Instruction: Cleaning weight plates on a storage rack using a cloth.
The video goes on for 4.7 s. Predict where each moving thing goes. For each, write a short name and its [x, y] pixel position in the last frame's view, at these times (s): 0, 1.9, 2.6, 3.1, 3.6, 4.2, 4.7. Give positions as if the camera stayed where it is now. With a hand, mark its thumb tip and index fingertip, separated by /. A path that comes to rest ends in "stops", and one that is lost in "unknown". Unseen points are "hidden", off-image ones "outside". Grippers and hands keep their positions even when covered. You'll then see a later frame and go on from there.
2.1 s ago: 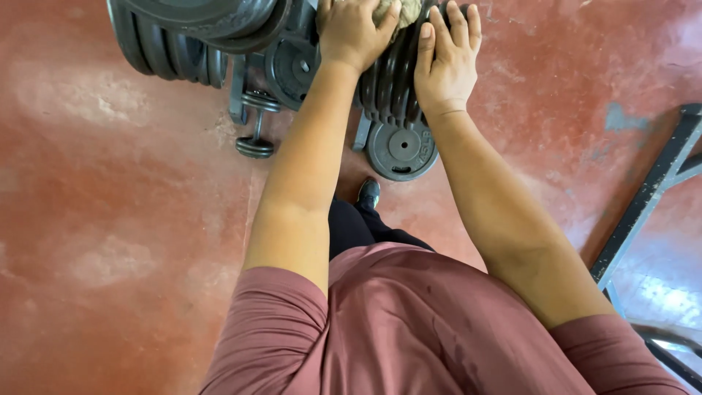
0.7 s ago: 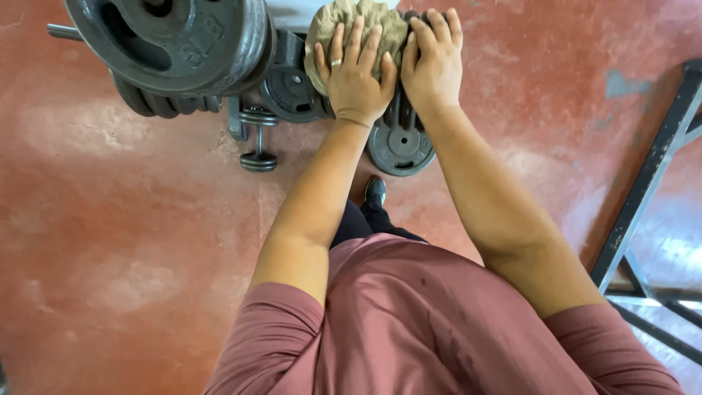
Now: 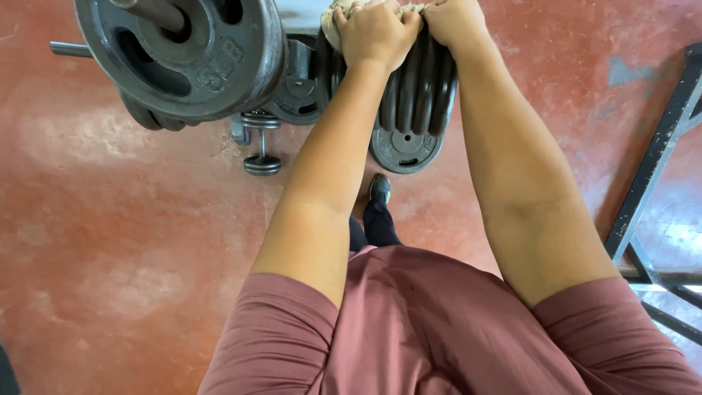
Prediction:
olive-beige cleaning cloth: [356, 20] [375, 29] [332, 60] [351, 62] [392, 56] [397, 60] hidden
left hand: [407, 13]/[399, 13] [387, 24]/[372, 18] [393, 38]/[385, 32] [402, 69]/[392, 38] [435, 82]/[438, 49] [338, 23]/[344, 9] [331, 25]/outside

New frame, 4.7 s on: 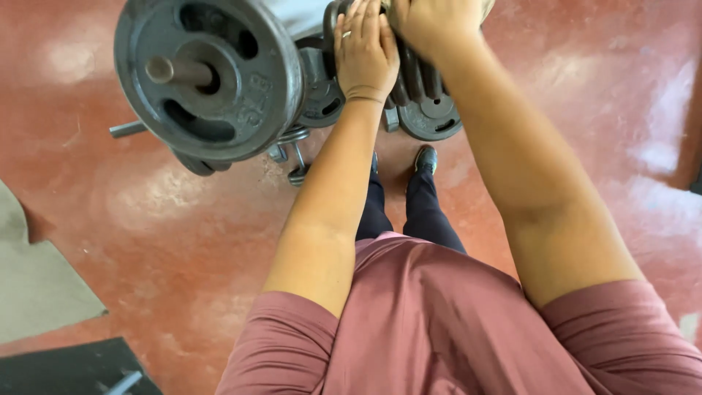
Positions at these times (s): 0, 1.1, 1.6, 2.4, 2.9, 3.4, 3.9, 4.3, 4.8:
olive-beige cleaning cloth: hidden [438, 51] [469, 81] [461, 63] [466, 37] [463, 38] [460, 55] [461, 84] [460, 93]
left hand: [383, 22]/outside [373, 33]/[371, 8] [373, 39]/[374, 11] [463, 55]/[449, 27] [461, 56]/[450, 27] [460, 58]/[451, 28] [459, 63]/[450, 31] [462, 61]/[451, 40] [462, 61]/[452, 39]

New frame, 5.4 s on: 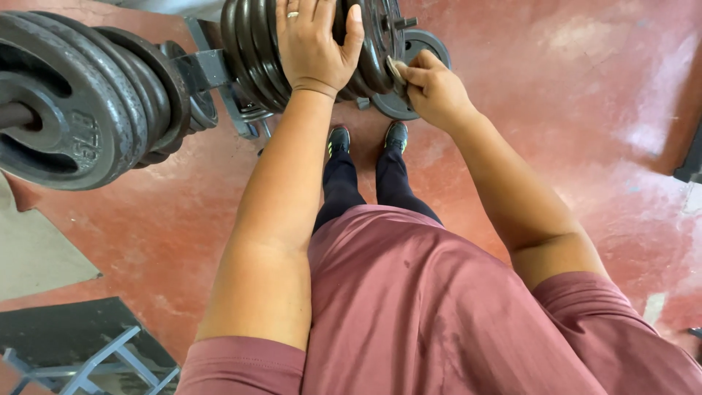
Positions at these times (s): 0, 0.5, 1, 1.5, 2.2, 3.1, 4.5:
olive-beige cleaning cloth: [396, 72] [404, 40] [410, 78] [400, 23] outside [406, 38] [396, 39]
right hand: [411, 83]/[395, 72] [416, 68]/[400, 49] [416, 78]/[406, 54] [383, 53]/[378, 12] [386, 26]/outside [400, 68]/[391, 43] [396, 95]/[396, 63]

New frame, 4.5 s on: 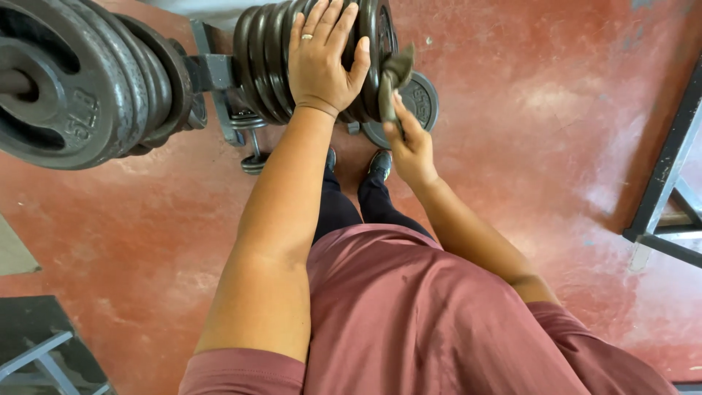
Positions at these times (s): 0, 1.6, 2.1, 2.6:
olive-beige cleaning cloth: [394, 79] [403, 73] [396, 85] [364, 122]
right hand: [386, 126]/[391, 99] [379, 100]/[378, 78] [401, 101]/[419, 74] [385, 109]/[361, 86]

